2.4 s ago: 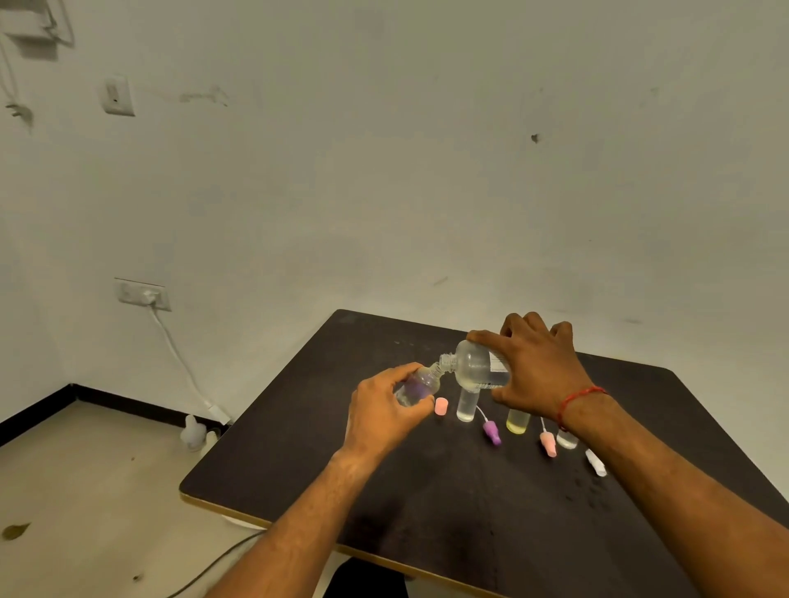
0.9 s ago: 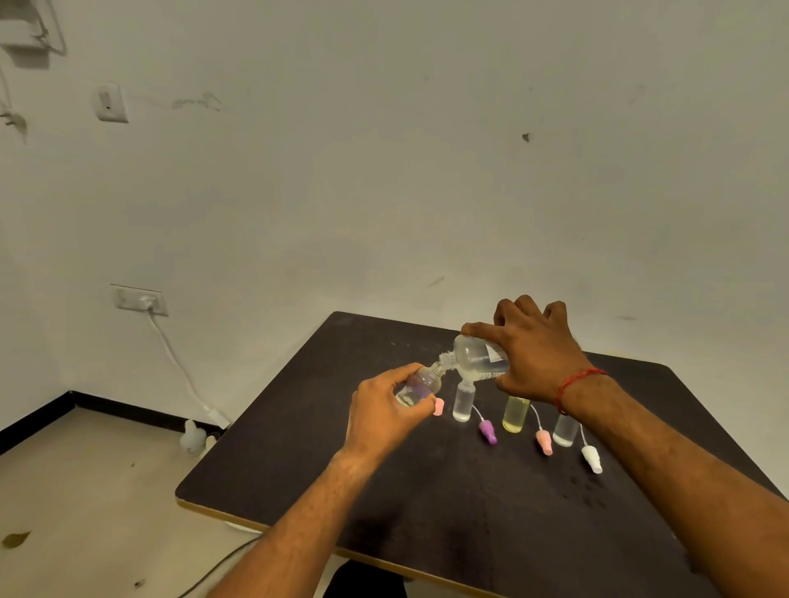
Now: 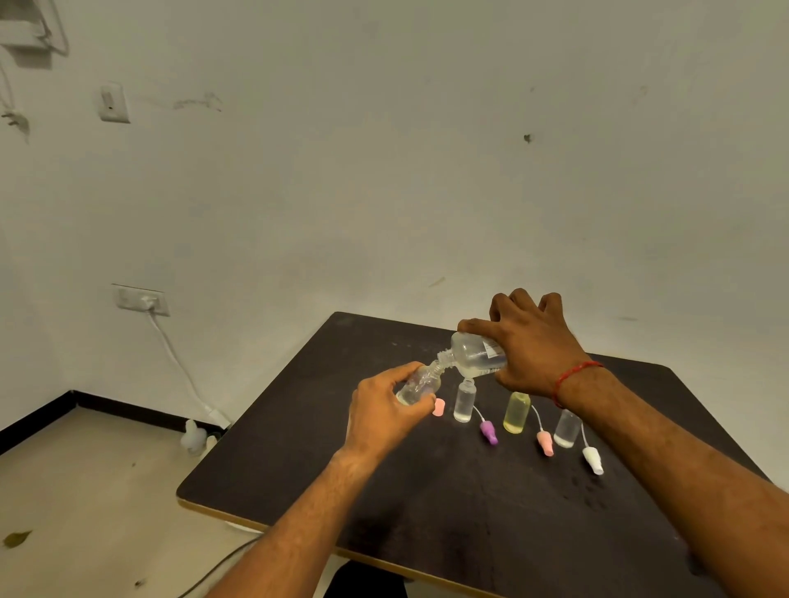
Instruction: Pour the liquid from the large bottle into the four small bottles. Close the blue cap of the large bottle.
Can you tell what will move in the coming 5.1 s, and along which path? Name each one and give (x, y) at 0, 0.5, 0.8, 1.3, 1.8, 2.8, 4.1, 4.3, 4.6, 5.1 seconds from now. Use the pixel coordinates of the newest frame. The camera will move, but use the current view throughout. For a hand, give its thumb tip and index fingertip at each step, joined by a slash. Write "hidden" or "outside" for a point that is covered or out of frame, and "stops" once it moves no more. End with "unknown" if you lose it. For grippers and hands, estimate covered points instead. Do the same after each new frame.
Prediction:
large clear bottle with blue label: (483, 354) (482, 351) (480, 350) (479, 348) (488, 366) (530, 425) (628, 464) (649, 473) (657, 480) (675, 487)
blue screw cap: hidden (705, 553) (705, 553) (705, 553) (705, 553) (705, 553) (705, 553) (705, 553) (705, 553) (730, 496)
left hand: (437, 390)/(434, 368) (437, 392)/(424, 361) (438, 391)/(422, 360) (437, 391)/(425, 363) (436, 388)/(423, 361) (418, 393)/(408, 378) (652, 474)/(619, 413) (679, 485)/(654, 428) (684, 490)/(652, 438) (702, 500)/(667, 443)
right hand: (488, 368)/(460, 317) (486, 364)/(457, 312) (486, 364)/(455, 313) (490, 365)/(457, 314) (476, 390)/(488, 339) (507, 428)/(535, 392) (604, 471)/(638, 439) (629, 493)/(658, 444) (675, 537)/(682, 495) (719, 501)/(733, 489)

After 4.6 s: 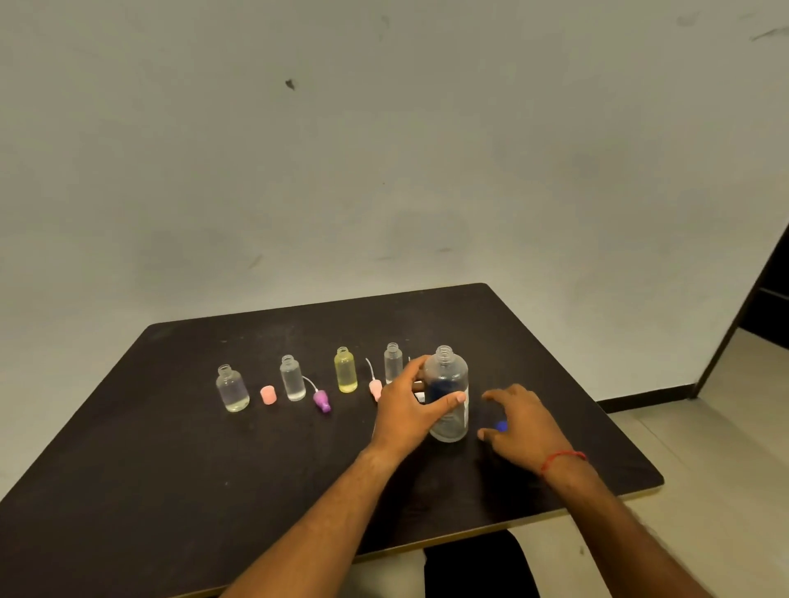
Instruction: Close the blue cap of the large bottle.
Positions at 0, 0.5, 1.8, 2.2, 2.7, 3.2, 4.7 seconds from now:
large clear bottle with blue label: (446, 395) (464, 393) (470, 393) stops
blue screw cap: (502, 427) (509, 382) (476, 346) stops
left hand: (464, 395)/(440, 358) (481, 396)/(457, 357) (489, 396)/(471, 356) stops
right hand: (476, 433)/(480, 394) (498, 391)/(504, 378) (470, 349)/(467, 332) (473, 356)/(468, 321) (465, 355)/(474, 328) (469, 354)/(474, 336) (472, 361)/(472, 330)

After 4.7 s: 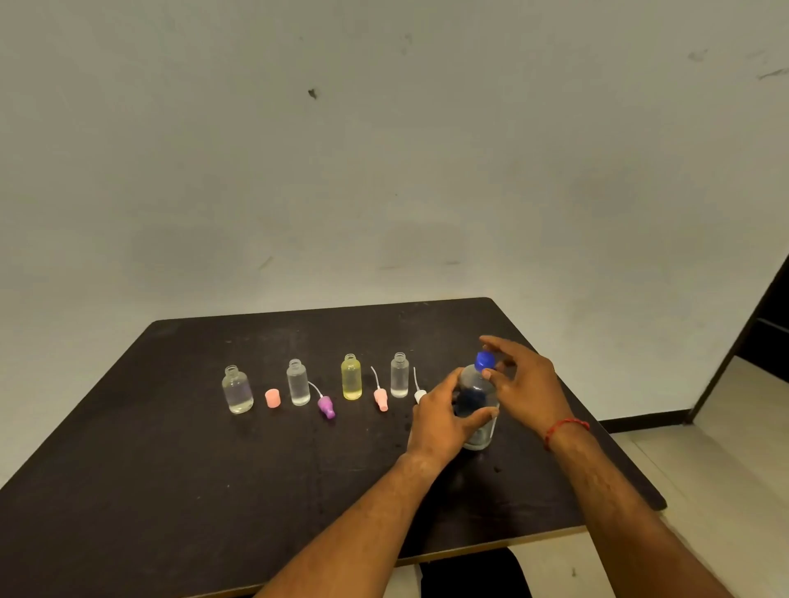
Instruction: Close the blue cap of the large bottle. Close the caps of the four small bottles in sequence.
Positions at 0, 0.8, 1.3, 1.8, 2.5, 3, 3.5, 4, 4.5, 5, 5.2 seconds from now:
blue screw cap: (486, 360) (488, 358) (502, 359) stops
white spray cap with tube: (420, 396) (420, 396) (420, 396) (420, 396) (420, 396) (420, 387) (427, 328) (430, 326) (422, 335) (404, 343) (402, 341)
left hand: (497, 410)/(476, 369) (502, 409)/(483, 369) (514, 408)/(495, 371) (486, 413)/(448, 375) (406, 377)/(383, 357) (411, 373)/(402, 366) (412, 364)/(406, 357) (411, 364)/(403, 352) (411, 367)/(403, 353) (419, 370)/(413, 355) (421, 367)/(415, 353)
right hand: (481, 374)/(482, 343) (474, 366)/(488, 353) (494, 371)/(496, 350) (482, 370)/(497, 349) (413, 403)/(425, 383) (428, 394)/(428, 381) (436, 337)/(432, 321) (434, 329)/(431, 318) (428, 334)/(422, 327) (413, 353)/(409, 339) (413, 352)/(408, 338)

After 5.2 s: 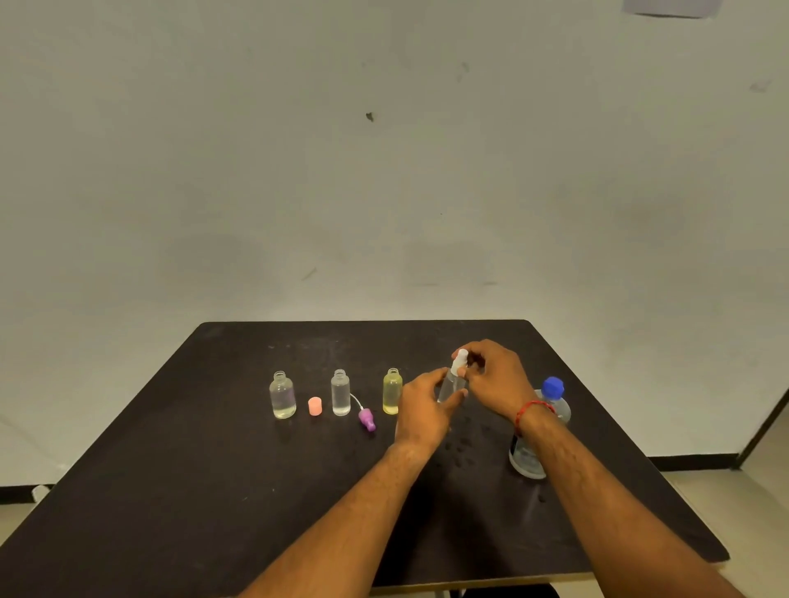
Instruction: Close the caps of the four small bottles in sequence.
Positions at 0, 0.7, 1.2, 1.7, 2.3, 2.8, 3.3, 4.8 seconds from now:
right hand: (460, 372)/(455, 358) (451, 369)/(456, 341) (450, 373)/(460, 340) (447, 372)/(464, 340) (454, 376)/(461, 334) (452, 376)/(457, 335) (450, 380)/(458, 339) (467, 426)/(463, 390)

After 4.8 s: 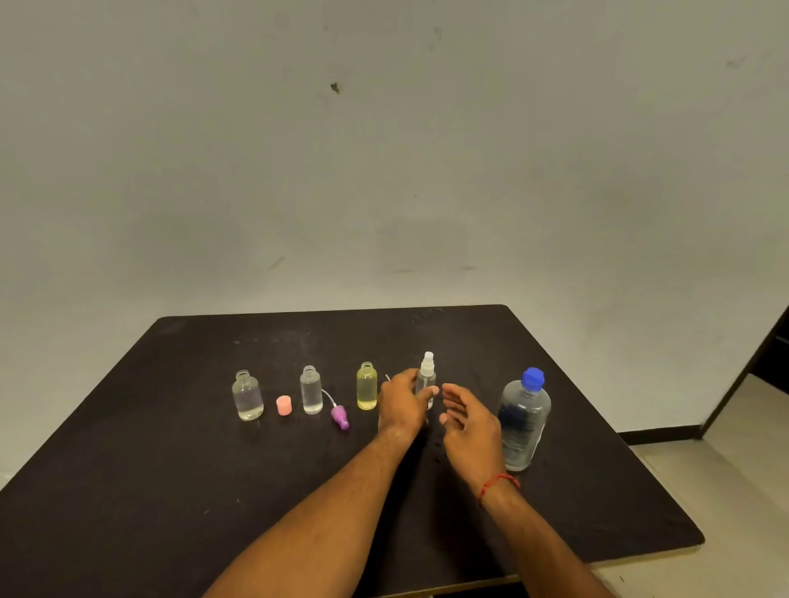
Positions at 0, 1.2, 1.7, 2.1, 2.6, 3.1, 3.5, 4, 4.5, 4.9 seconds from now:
small yellowish bottle: (366, 386) (366, 386) (363, 382) (370, 379) (382, 389) (376, 392) stops
pink spray cap with tube: hidden (391, 414) (411, 407) (428, 356) (400, 363) (387, 365) (384, 364) stops
left hand: (437, 387)/(427, 374) (376, 389)/(346, 365) (375, 384)/(365, 372) (384, 381)/(376, 365) (402, 387)/(396, 376) (394, 385)/(394, 388) (393, 387)/(390, 378) (391, 384)/(390, 380) (389, 385)/(386, 378) (390, 385)/(382, 383)
right hand: (445, 420)/(440, 383) (383, 419)/(383, 411) (402, 406)/(403, 399) (421, 358)/(422, 340) (398, 373)/(391, 357) (386, 371)/(381, 361) (373, 372)/(384, 356) (372, 373)/(391, 337) stops

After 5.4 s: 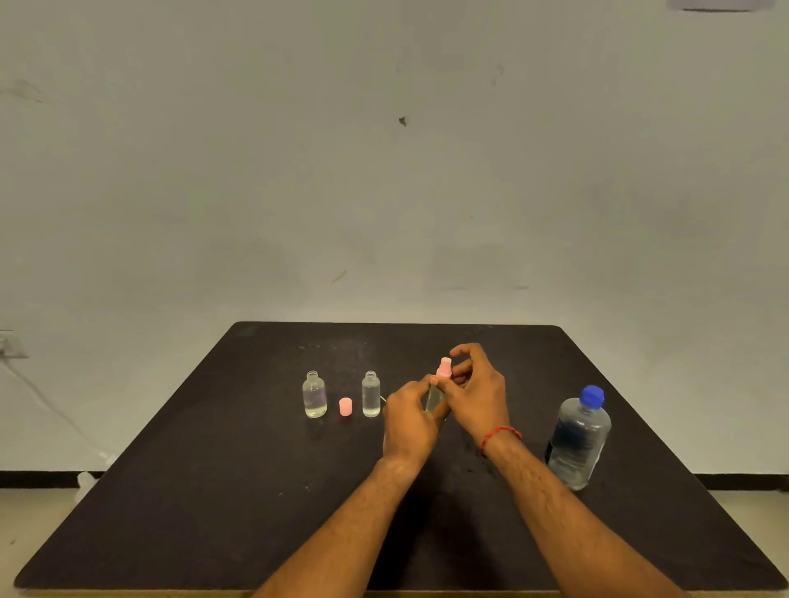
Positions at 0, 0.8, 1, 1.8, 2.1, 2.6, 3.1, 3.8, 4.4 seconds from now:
right hand: (433, 377)/(449, 352) (436, 372)/(444, 336) (432, 374)/(449, 346) (433, 375)/(447, 346) (433, 372)/(448, 346) (438, 373)/(438, 354) (428, 377)/(453, 355) (426, 376)/(455, 350) (442, 395)/(463, 366)

